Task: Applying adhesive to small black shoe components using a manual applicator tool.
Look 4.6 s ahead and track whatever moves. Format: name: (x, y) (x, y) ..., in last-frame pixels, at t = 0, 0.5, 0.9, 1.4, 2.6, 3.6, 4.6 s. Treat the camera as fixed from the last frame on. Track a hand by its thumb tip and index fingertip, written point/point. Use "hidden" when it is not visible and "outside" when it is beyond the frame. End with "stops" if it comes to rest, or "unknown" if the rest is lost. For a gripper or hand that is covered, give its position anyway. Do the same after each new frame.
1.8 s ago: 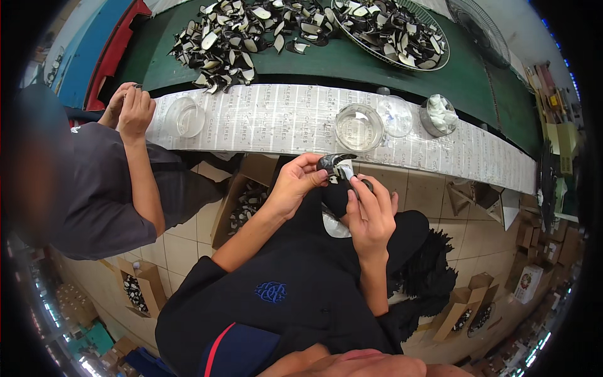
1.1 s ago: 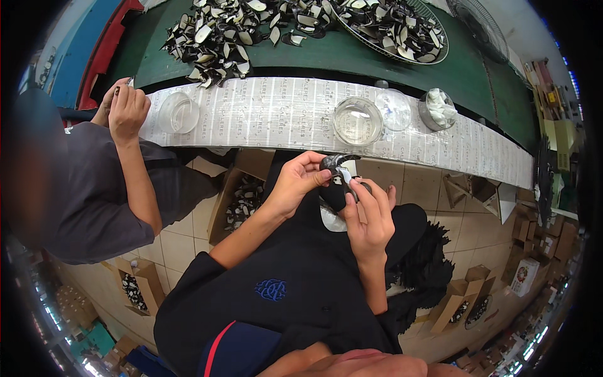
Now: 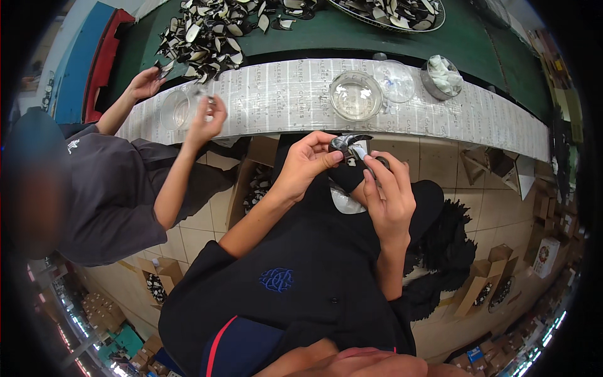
metal applicator tool with white pad: (367, 156) (376, 151) (382, 154) (359, 153) (423, 166) (416, 168) (427, 166)
black shoe heel piece: (347, 148) (352, 150) (349, 145) (345, 145) (358, 167) (363, 186) (353, 157)
left hand: (340, 155)/(340, 142) (343, 156)/(341, 142) (337, 149)/(337, 141) (337, 147)/(337, 142) (337, 157)/(342, 156) (335, 176)/(356, 166) (343, 156)/(359, 144)
right hand: (370, 172)/(371, 159) (374, 166)/(378, 151) (383, 165)/(391, 152) (363, 169)/(370, 154) (432, 176)/(438, 165) (426, 175)/(431, 164) (438, 176)/(442, 165)

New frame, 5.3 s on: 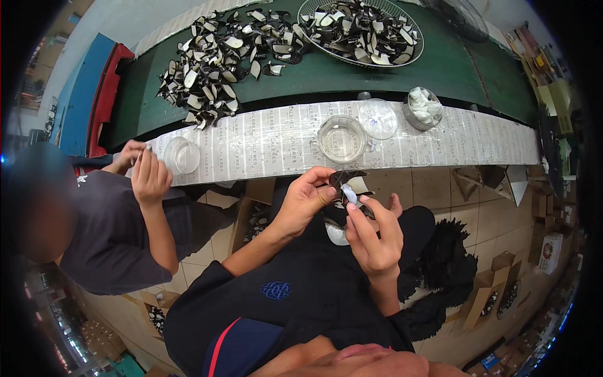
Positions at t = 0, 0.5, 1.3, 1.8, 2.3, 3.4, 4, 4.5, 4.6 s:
metal applicator tool with white pad: (352, 198) (352, 202) (379, 200) (402, 130) (398, 131) (394, 131) (400, 129) stops
black shoe heel piece: (347, 184) (337, 153) hidden hidden hidden hidden hidden hidden hidden
black shoe heel piece: hidden hidden hidden hidden hidden hidden (228, 108) (226, 109) (248, 117)
left hand: (335, 189)/(338, 174) (331, 157)/(332, 148) (232, 82)/(214, 73) (370, 55)/(343, 22) (376, 28)/outside (303, 31)/(301, 16) (226, 106)/(220, 105) (228, 112)/(218, 106) (246, 121)/(238, 114)
right hand: (353, 219)/(354, 206) (359, 217)/(363, 205) (389, 207)/(392, 197) (415, 134)/(412, 127) (412, 132)/(408, 126) (407, 132)/(405, 127) (412, 128)/(408, 121) stops

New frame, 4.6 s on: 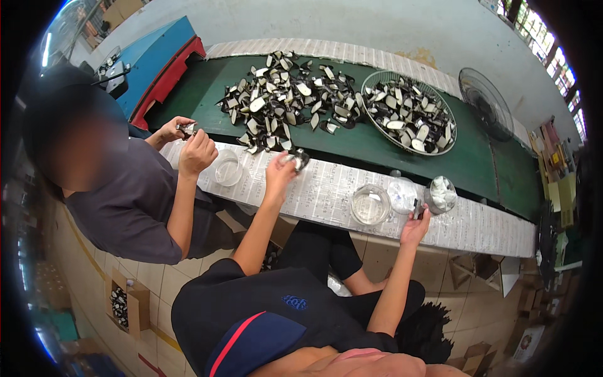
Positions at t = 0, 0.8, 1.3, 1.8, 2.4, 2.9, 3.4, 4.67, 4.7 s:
metal applicator tool with white pad: (418, 209) (420, 207) (417, 207) (418, 208) (418, 209) (401, 229) (356, 239) stops
black shoe heel piece: (298, 160) (325, 257) hidden hidden (346, 257) (342, 237) stops
left hand: (294, 163)/(288, 154) (316, 237)/(325, 229) (326, 267)/(340, 263) (332, 261)/(340, 256) (339, 252)/(344, 249) (333, 234)/(339, 234) (337, 236)/(343, 229) stops
right hand: (428, 210)/(427, 204) (429, 210)/(428, 203) (427, 210)/(426, 203) (427, 213)/(426, 204) (427, 212)/(426, 204) (413, 233)/(412, 223) (355, 252)/(358, 240) (359, 255)/(362, 244) (360, 254)/(363, 242)

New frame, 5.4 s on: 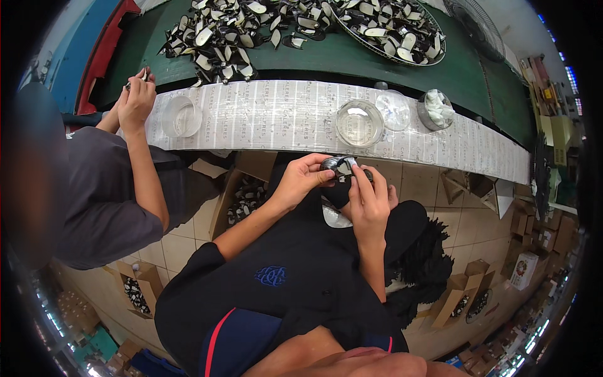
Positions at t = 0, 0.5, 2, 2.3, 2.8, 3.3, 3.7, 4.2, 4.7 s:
metal applicator tool with white pad: (355, 169) (354, 173) (395, 173) (398, 173) (396, 198) (400, 196) (406, 194) (406, 187) (401, 222)
black shoe heel piece: (337, 169) (337, 167) (342, 170) (347, 181) (349, 187) (352, 193) (354, 194) (354, 187) outside
left hand: (331, 173)/(335, 160) (329, 169)/(333, 159) (327, 163)/(336, 163) (330, 172)/(340, 170) (335, 180)/(344, 177) (338, 191)/(346, 179) (340, 195)/(349, 181) (340, 182)/(349, 173) outside
right hand: (356, 183)/(357, 167) (358, 183)/(363, 170) (398, 179)/(405, 167) (404, 180)/(409, 168) (403, 208)/(411, 194) (408, 208)/(415, 195) (412, 206)/(419, 193) (415, 196)/(420, 185) (410, 225)/(410, 219)

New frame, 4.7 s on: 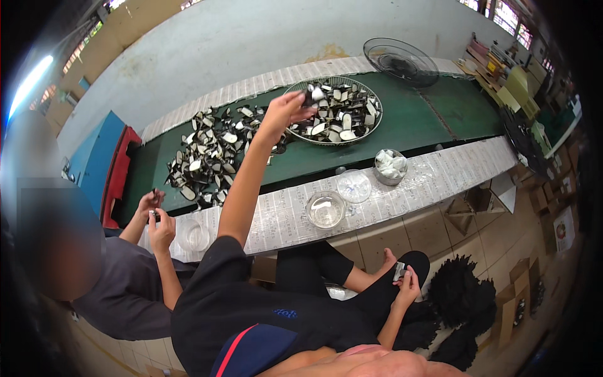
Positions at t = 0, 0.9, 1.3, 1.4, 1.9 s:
metal applicator tool with white pad: (400, 273) (400, 269) (401, 270) (402, 268) (337, 212)
black shoe heel piece: hidden hidden (270, 141) (266, 142) (273, 208)
left hand: (302, 99)/(306, 99) (278, 141)/(269, 137) (274, 142)/(271, 141) (270, 141)/(266, 139) (265, 205)/(268, 200)
right hand: (409, 272)/(408, 267) (410, 269)/(409, 264) (411, 269)/(410, 264) (410, 267)/(409, 261) (346, 215)/(345, 205)

